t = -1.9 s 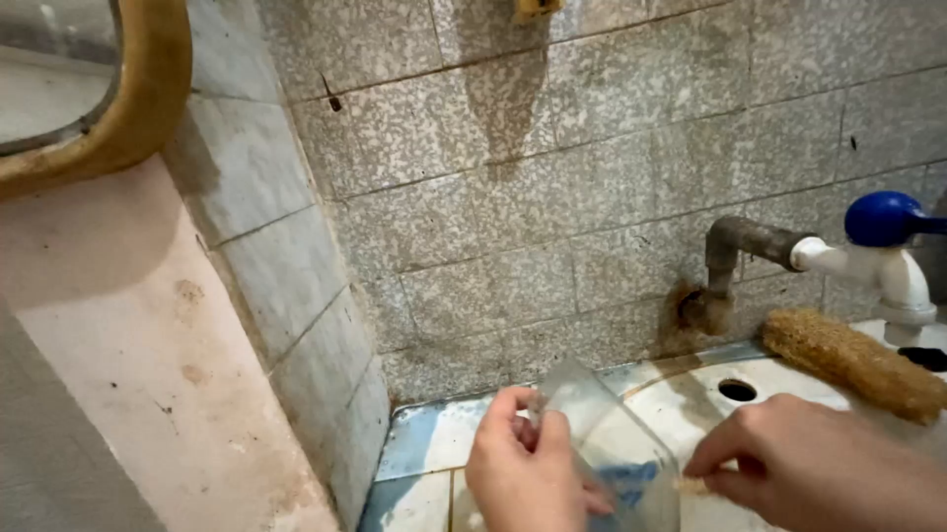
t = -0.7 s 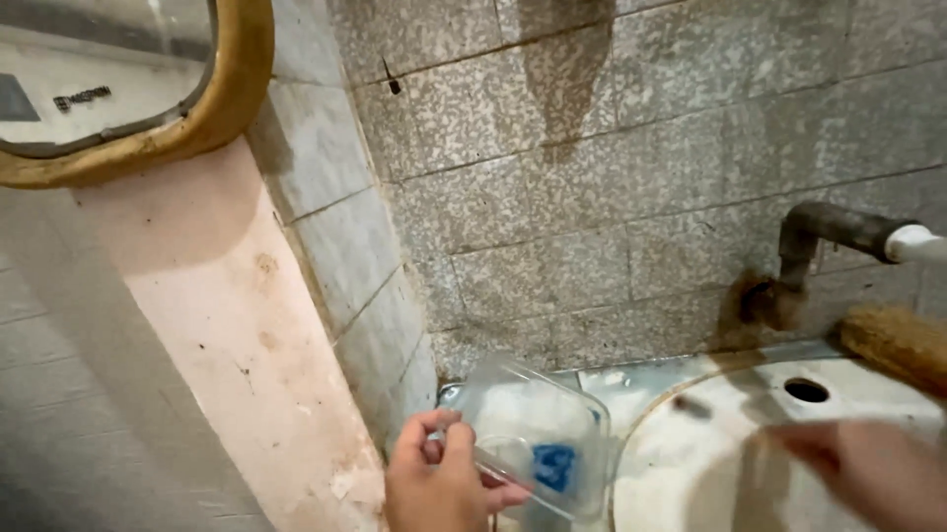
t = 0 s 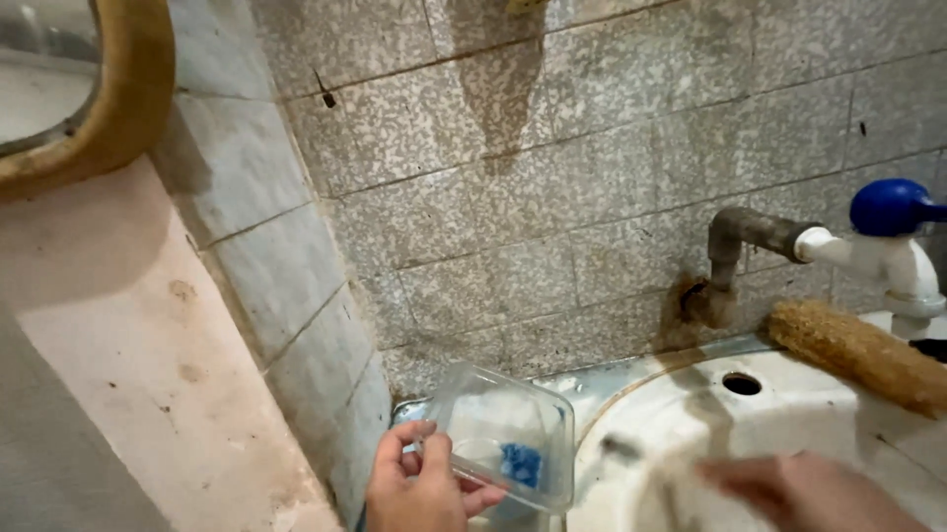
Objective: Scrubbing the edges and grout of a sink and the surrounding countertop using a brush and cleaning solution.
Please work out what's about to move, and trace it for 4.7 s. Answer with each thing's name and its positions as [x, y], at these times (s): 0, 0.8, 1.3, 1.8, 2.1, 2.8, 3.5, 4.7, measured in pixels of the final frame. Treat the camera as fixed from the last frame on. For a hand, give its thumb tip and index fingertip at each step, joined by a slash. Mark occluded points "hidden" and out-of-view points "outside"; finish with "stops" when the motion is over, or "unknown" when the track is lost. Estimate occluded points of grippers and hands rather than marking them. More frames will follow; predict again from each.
clear plastic container: [500, 436] [517, 420] [521, 422] [559, 470] [563, 495] [507, 471] [465, 472] outside
toothbrush: [681, 467] [676, 455] [657, 372] [631, 495] outside [776, 432] [688, 458] outside
left hand: [436, 429]/[430, 428] [460, 407]/[458, 408] [467, 398]/[460, 394] [504, 435]/[496, 418] [510, 454]/[495, 438] [450, 468]/[441, 459] [404, 479]/[392, 470] outside
right hand: [732, 510]/[705, 474] [721, 483]/[693, 457] [701, 391]/[686, 394] [666, 501]/[655, 476] outside [812, 458]/[797, 445] [735, 483]/[705, 469] outside

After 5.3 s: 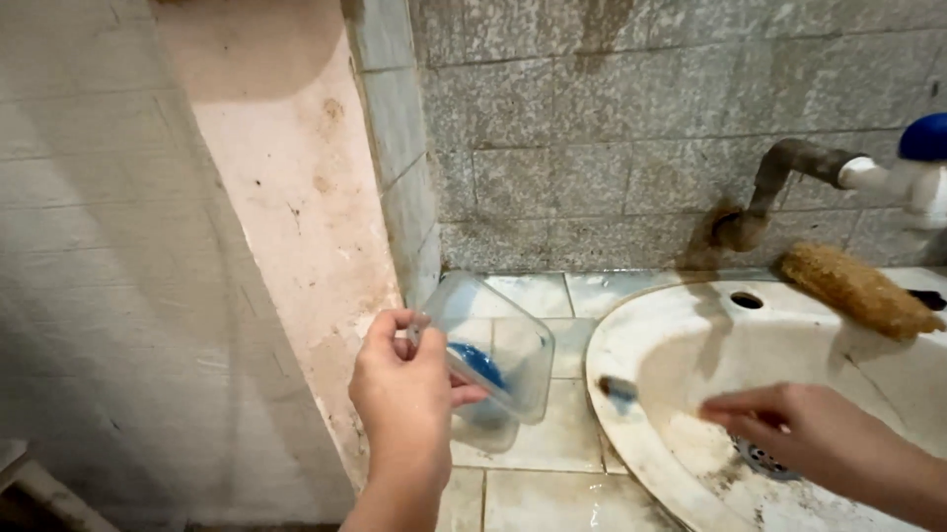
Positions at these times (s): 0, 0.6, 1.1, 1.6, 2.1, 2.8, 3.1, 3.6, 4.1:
clear plastic container: [482, 349] [491, 349] [478, 351] [513, 375] [451, 369] [401, 389] [428, 374] [408, 369] [375, 371]
toothbrush: [681, 405] [671, 372] [640, 390] [595, 357] [692, 430] outside [628, 420] [614, 399] [555, 413]
left hand: [435, 324]/[430, 321] [434, 329]/[431, 327] [418, 335]/[415, 336] [459, 346]/[453, 341] [392, 336]/[393, 333] [350, 353]/[352, 351] [372, 342]/[377, 340] [348, 345]/[351, 339] [313, 354]/[315, 350]
right hand: [724, 425]/[706, 414] [707, 382]/[701, 384] [680, 401]/[670, 405] [634, 363]/[635, 360] [747, 450]/[734, 445] outside [645, 441]/[654, 437] [638, 415]/[642, 404] [586, 420]/[579, 406]

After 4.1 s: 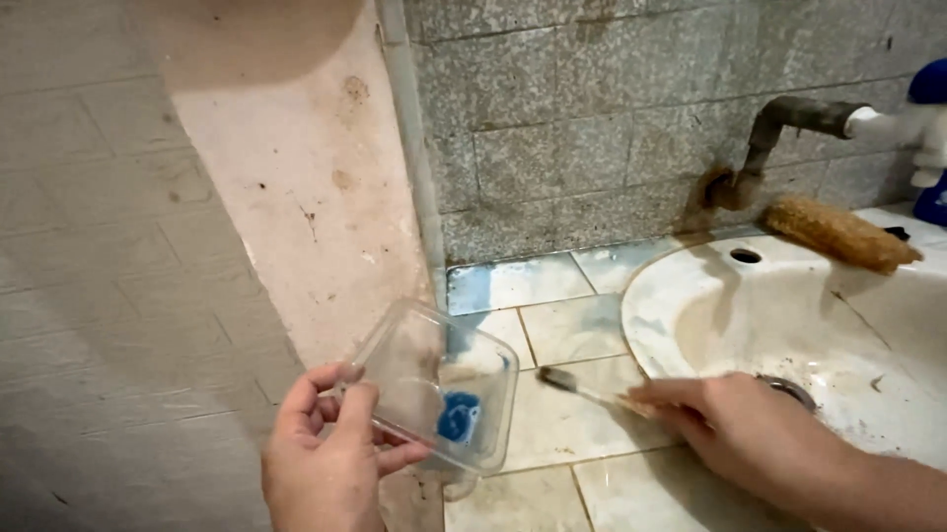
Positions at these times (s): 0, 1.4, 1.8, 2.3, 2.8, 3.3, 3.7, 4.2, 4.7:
clear plastic container: [436, 386] [525, 375] [404, 406] [346, 439] [365, 420] [372, 414] [383, 403] [460, 382] [382, 409]
toothbrush: [618, 400] [588, 427] [620, 394] [564, 369] [525, 367] [539, 387] [560, 368] [526, 395] [577, 384]
left hand: [366, 377]/[361, 372] [490, 343]/[475, 326] [341, 390]/[333, 384] [273, 448]/[264, 445] [297, 431]/[286, 419] [307, 416]/[299, 406] [321, 408]/[307, 400] [423, 358]/[407, 348] [321, 402]/[311, 398]
right hand: [658, 403]/[640, 390] [638, 417]/[620, 414] [646, 408]/[636, 399] [596, 387]/[580, 373] [560, 372]/[547, 363] [568, 392]/[544, 380] [590, 383]/[571, 371] [563, 387]/[550, 375] [603, 396]/[590, 381]

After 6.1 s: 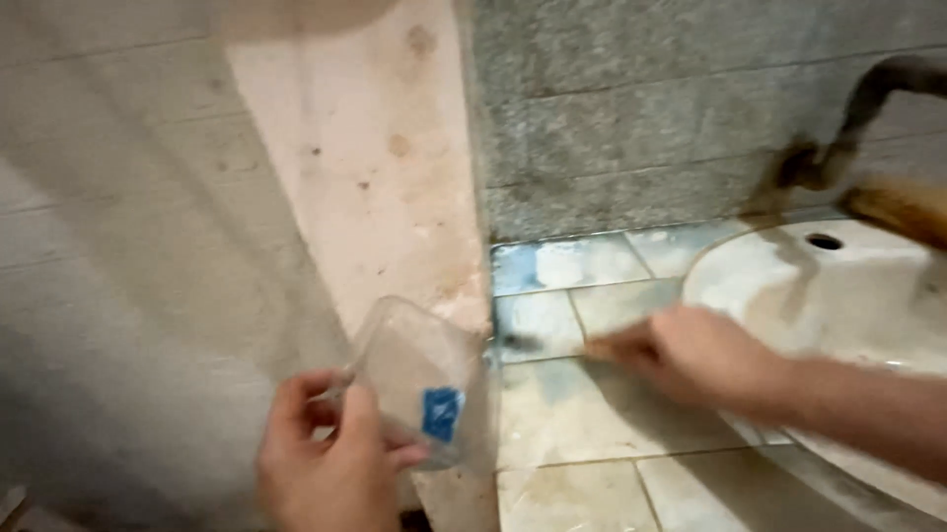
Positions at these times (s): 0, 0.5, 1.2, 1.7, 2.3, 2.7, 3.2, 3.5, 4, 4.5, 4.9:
clear plastic container: [419, 384] [437, 388] [534, 419] [586, 439] [531, 412] [582, 416] [694, 446] [712, 488] outside [942, 512] [796, 465]
toothbrush: [577, 347] [660, 410] [755, 425] [776, 482] [916, 496] outside outside outside [926, 390] outside [880, 407]
left hand: [365, 377]/[354, 376] [369, 391]/[358, 386] [475, 383]/[459, 371] [525, 402]/[509, 378] [466, 381]/[455, 375] [514, 382]/[500, 370] [623, 395]/[610, 391] [623, 435]/[606, 429] [750, 499]/[724, 498] [852, 459]/[810, 442] [729, 424]/[706, 427]
right hand: [611, 361]/[590, 346] [691, 440]/[678, 428] [833, 477]/[787, 437] outside/[806, 508] outside/[936, 507] outside outside outside outside outside [939, 421]/[907, 411]

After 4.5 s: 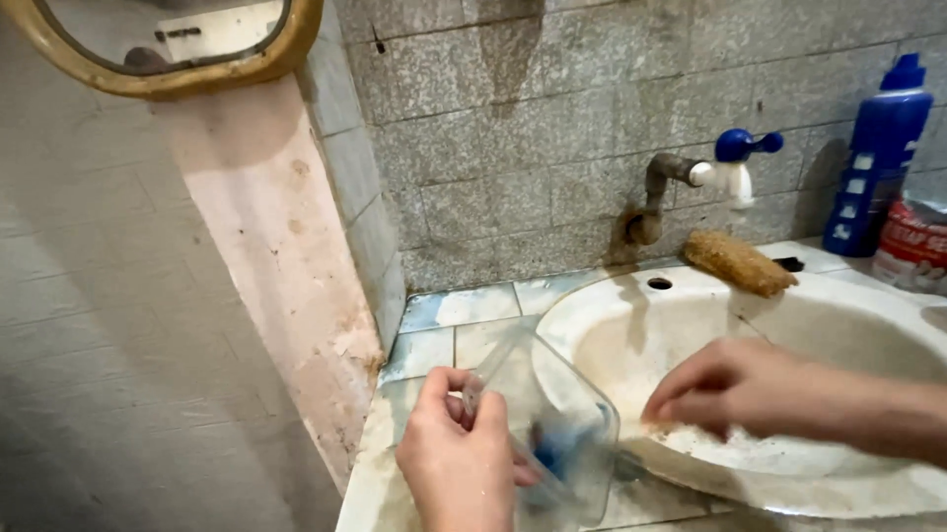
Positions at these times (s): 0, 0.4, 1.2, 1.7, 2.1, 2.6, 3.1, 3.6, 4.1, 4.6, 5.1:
clear plastic container: [545, 421] [479, 402] [471, 394] [465, 394] [437, 404] [445, 401] [339, 395] [278, 423] [286, 436] stops
toothbrush: [629, 430] [647, 400] [666, 422] [620, 393] [646, 391] [513, 417] [576, 459] [477, 443] [431, 409] [429, 406] [419, 450]
left hand: [495, 391]/[482, 386] [436, 376]/[431, 381] [418, 374]/[412, 375] [409, 376]/[405, 377] [380, 387]/[374, 385] [407, 368]/[400, 356] [285, 383]/[287, 378] [225, 409]/[226, 410] [239, 431]/[233, 434] [248, 426]/[240, 428] [246, 426]/[238, 427]
right hand: [661, 417]/[655, 427] [674, 405]/[669, 404] [705, 411]/[714, 430] [647, 391]/[649, 399] [674, 391]/[678, 404] [545, 413]/[540, 409] [600, 481]/[603, 467] [496, 458]/[500, 441] [442, 416]/[450, 408] [446, 418]/[444, 410] [434, 464]/[437, 451]

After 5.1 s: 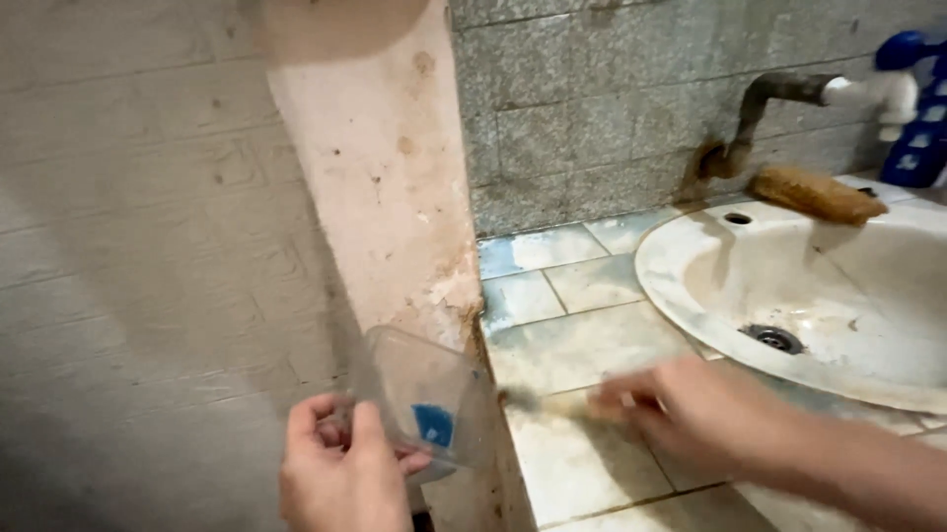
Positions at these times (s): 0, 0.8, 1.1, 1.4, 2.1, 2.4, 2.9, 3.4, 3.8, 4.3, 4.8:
clear plastic container: [422, 402] [425, 396] [418, 403] [405, 406] [419, 400] [480, 376] [481, 406] [429, 419] [446, 447] [469, 466] [651, 471]
toothbrush: [577, 406] [597, 391] [590, 361] [625, 385] [646, 401] [571, 374] [699, 476] [735, 463] [737, 461] outside [719, 512]
left hand: [367, 400]/[352, 402] [368, 410]/[350, 402] [360, 411]/[343, 405] [347, 417]/[325, 414] [364, 413]/[345, 403] [420, 354]/[406, 347] [422, 388]/[413, 390] [365, 414]/[352, 413] [382, 430]/[368, 426] [404, 441]/[388, 435] [588, 430]/[567, 417]
right hand: [610, 420]/[594, 405] [631, 405]/[616, 389] [616, 377]/[604, 368] [663, 411]/[639, 396] [688, 426]/[661, 409] [619, 375]/[596, 363] [764, 514]/[738, 485] [800, 507]/[760, 477] [795, 508]/[770, 477] outside outside/[759, 514]

